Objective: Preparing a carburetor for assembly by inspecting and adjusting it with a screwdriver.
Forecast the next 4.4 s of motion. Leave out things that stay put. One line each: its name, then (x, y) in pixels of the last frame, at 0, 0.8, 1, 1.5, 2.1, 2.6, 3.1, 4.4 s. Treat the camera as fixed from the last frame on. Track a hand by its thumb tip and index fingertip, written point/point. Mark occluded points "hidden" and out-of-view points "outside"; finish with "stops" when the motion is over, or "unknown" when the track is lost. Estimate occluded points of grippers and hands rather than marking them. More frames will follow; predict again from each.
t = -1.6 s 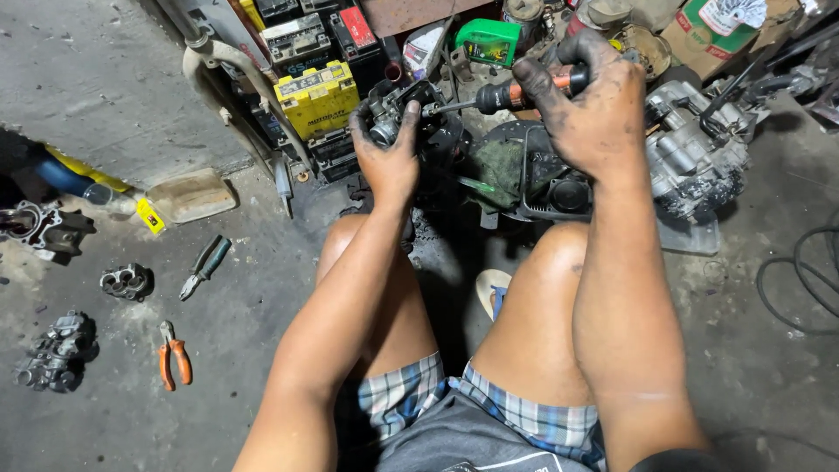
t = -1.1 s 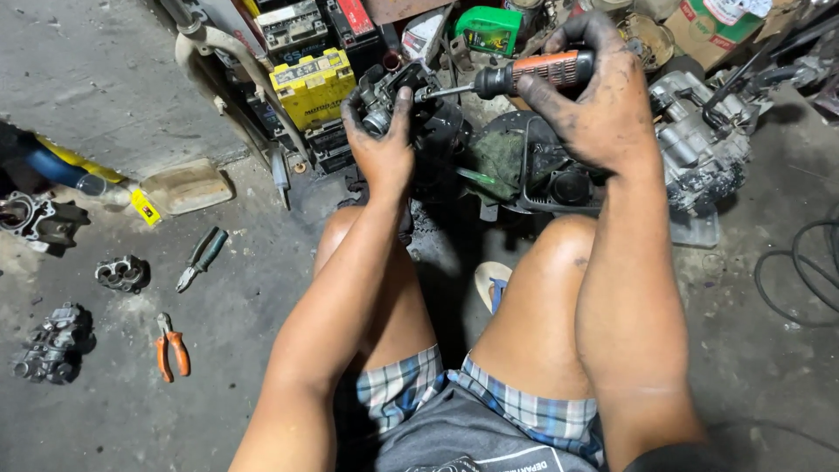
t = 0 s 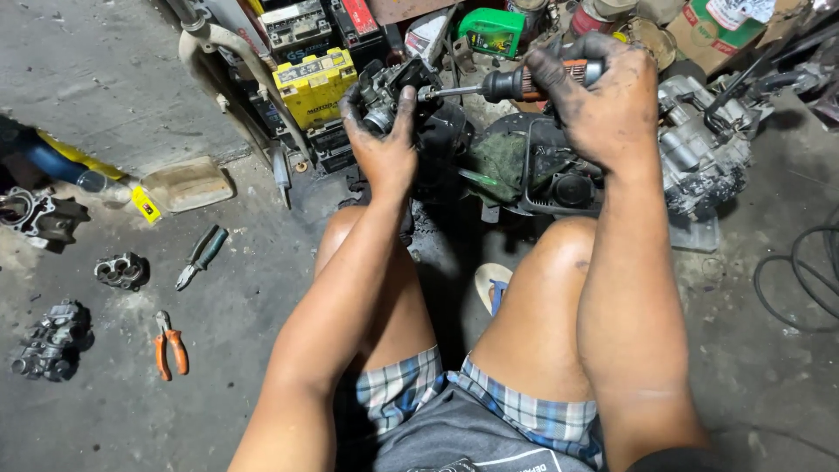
left hand: (411, 95)/(362, 87) (410, 97)/(365, 87) (409, 97)/(365, 87) (407, 96)/(364, 87) (408, 96)/(364, 87) (418, 98)/(377, 87) stops
right hand: (535, 63)/(556, 71) (535, 73)/(566, 57) (535, 62)/(560, 73) (527, 73)/(563, 50) (528, 68)/(560, 60) (547, 59)/(570, 53) (541, 72)/(561, 46) (545, 67)/(567, 50)

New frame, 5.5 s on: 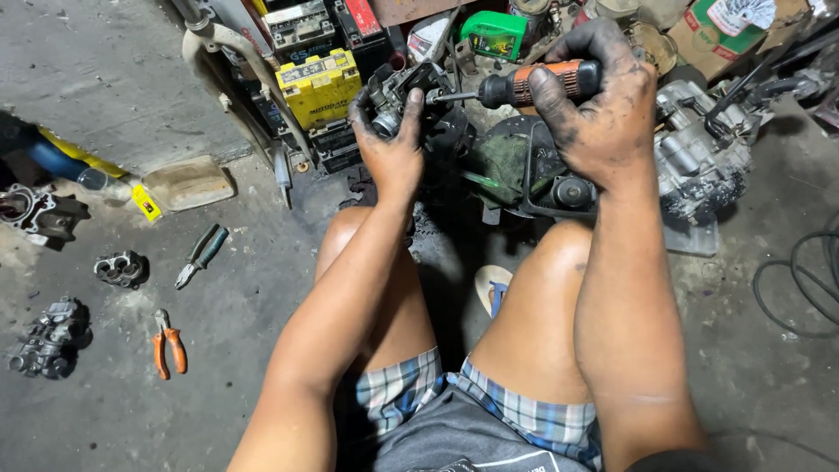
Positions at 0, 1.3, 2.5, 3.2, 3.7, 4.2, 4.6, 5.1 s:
left hand: (417, 97)/(375, 88) (416, 96)/(368, 84) (413, 95)/(365, 84) stops
right hand: (535, 77)/(556, 56) (530, 90)/(564, 46) (526, 81)/(560, 50) (530, 91)/(561, 52) (535, 81)/(567, 49) (541, 89)/(574, 63) (533, 90)/(567, 89) (550, 81)/(568, 98)

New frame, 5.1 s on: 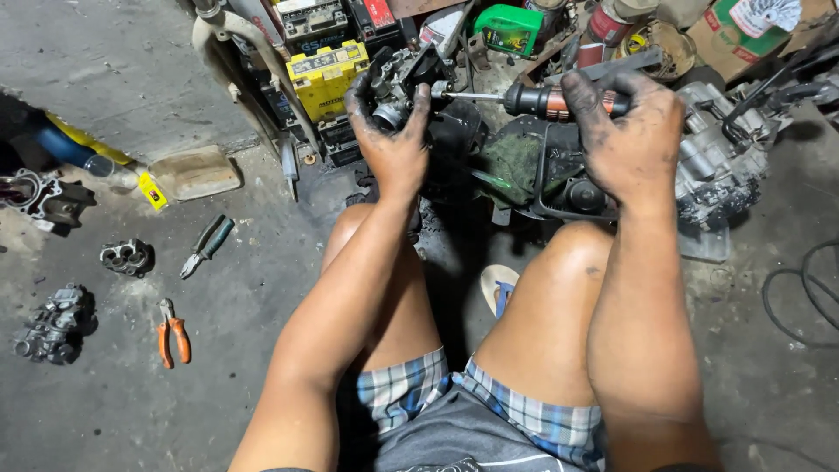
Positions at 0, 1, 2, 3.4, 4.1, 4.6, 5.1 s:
orange and black screwdriver: (543, 101) (543, 106) (543, 101) (541, 103) (542, 106) (540, 109) (572, 83)
right hand: (568, 80)/(585, 98) (563, 95)/(583, 89) (560, 105)/(585, 86) (557, 98)/(580, 91) (559, 99)/(578, 98) (557, 103)/(576, 102) (598, 74)/(607, 73)

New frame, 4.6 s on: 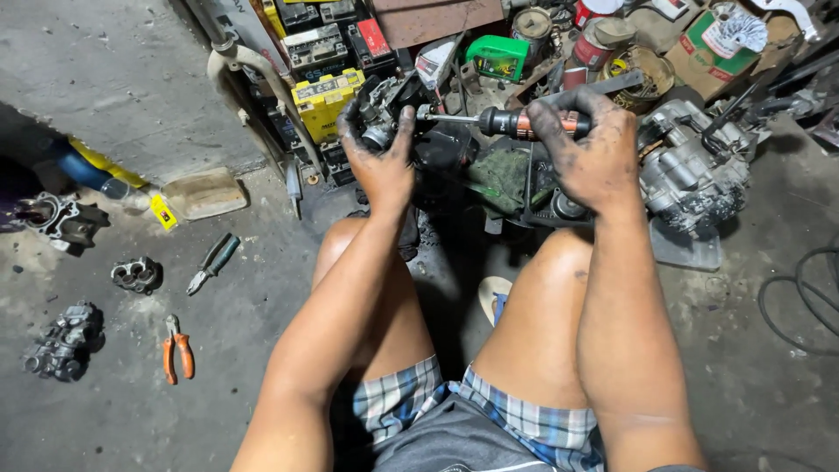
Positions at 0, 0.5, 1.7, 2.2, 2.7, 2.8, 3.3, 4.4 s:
orange and black screwdriver: (514, 122) (544, 97) (554, 181) (543, 182) stops
carburetor body: (389, 111) (391, 117) (412, 115) (417, 112) (429, 115) (427, 115) (425, 110) (449, 108)
left hand: (409, 115)/(359, 102) (398, 108)/(367, 104) (397, 106)/(383, 116) (392, 107)/(392, 118) (397, 107)/(406, 117) (395, 106)/(405, 116) (386, 108)/(410, 106) (380, 107)/(395, 117)
right hand: (531, 116)/(550, 114) (569, 88)/(577, 87) (547, 198)/(572, 170) (532, 191)/(558, 164) (502, 136)/(515, 96) (501, 105)/(513, 75) (446, 165)/(456, 71) (436, 152)/(476, 81)

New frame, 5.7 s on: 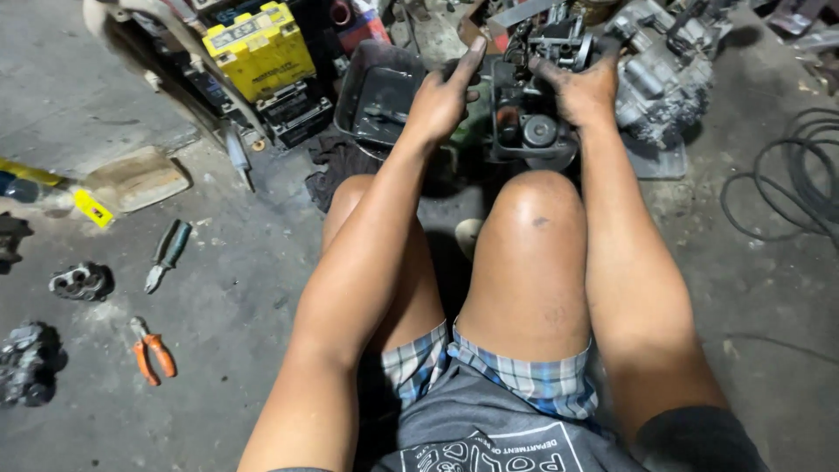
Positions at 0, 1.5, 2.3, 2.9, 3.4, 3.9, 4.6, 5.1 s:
carburetor body: (551, 50) (540, 82) stops
round black carburetor diaphragm: (539, 130) (539, 130) (560, 118) (537, 86) hidden hidden hidden hidden
left hand: (475, 56)/(468, 77) (486, 54)/(494, 79) (483, 51)/(494, 76) (482, 48)/(493, 77) (485, 51)/(497, 75) (503, 57)/(502, 80) (511, 62)/(507, 85) (505, 62)/(511, 75)
right hand: (535, 68)/(585, 46) (555, 133)/(569, 113) (549, 126)/(594, 124) (541, 94)/(567, 63) (555, 135)/(575, 126) (556, 125)/(578, 117) (564, 101)/(609, 105) (533, 78)/(569, 40)

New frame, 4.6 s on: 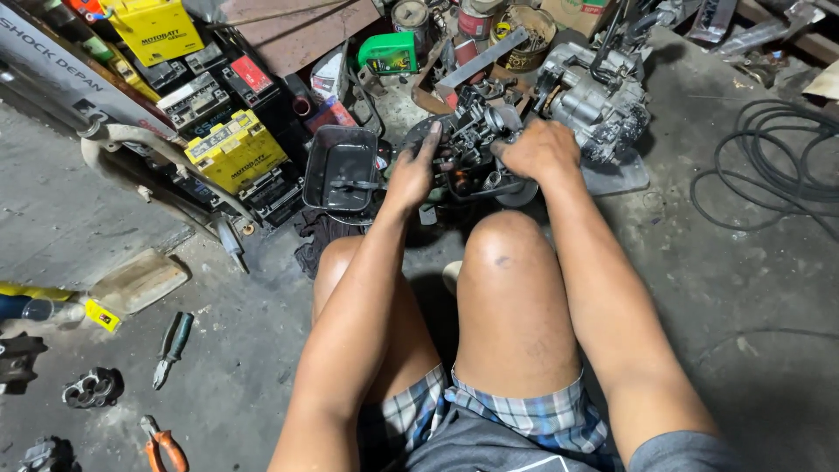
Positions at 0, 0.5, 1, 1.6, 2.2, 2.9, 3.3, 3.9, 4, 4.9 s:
square metal float bowl: hidden (467, 112) (388, 114) (314, 132) (303, 141) (297, 136) (310, 134) (302, 126) (300, 127) (290, 128)
green-handled brush: hidden hidden hidden hidden (403, 196) (395, 197) (383, 180) (348, 122) (341, 144) (335, 143)
left hand: (436, 124)/(442, 140) (430, 126)/(442, 132) (358, 135)/(368, 124) (267, 145)/(310, 139) (283, 146)/(304, 150) (271, 141)/(303, 141) (287, 140)/(313, 144) (295, 141)/(301, 142) (298, 141)/(298, 142) (289, 140)/(291, 144)
right hand: (494, 144)/(538, 137) (460, 133)/(482, 95) (411, 154)/(413, 94) (332, 165)/(314, 110) (414, 152)/(418, 140) (389, 188)/(394, 150) (394, 191)/(385, 172) (366, 146)/(363, 134) (356, 156)/(351, 141) (357, 164)/(350, 150)

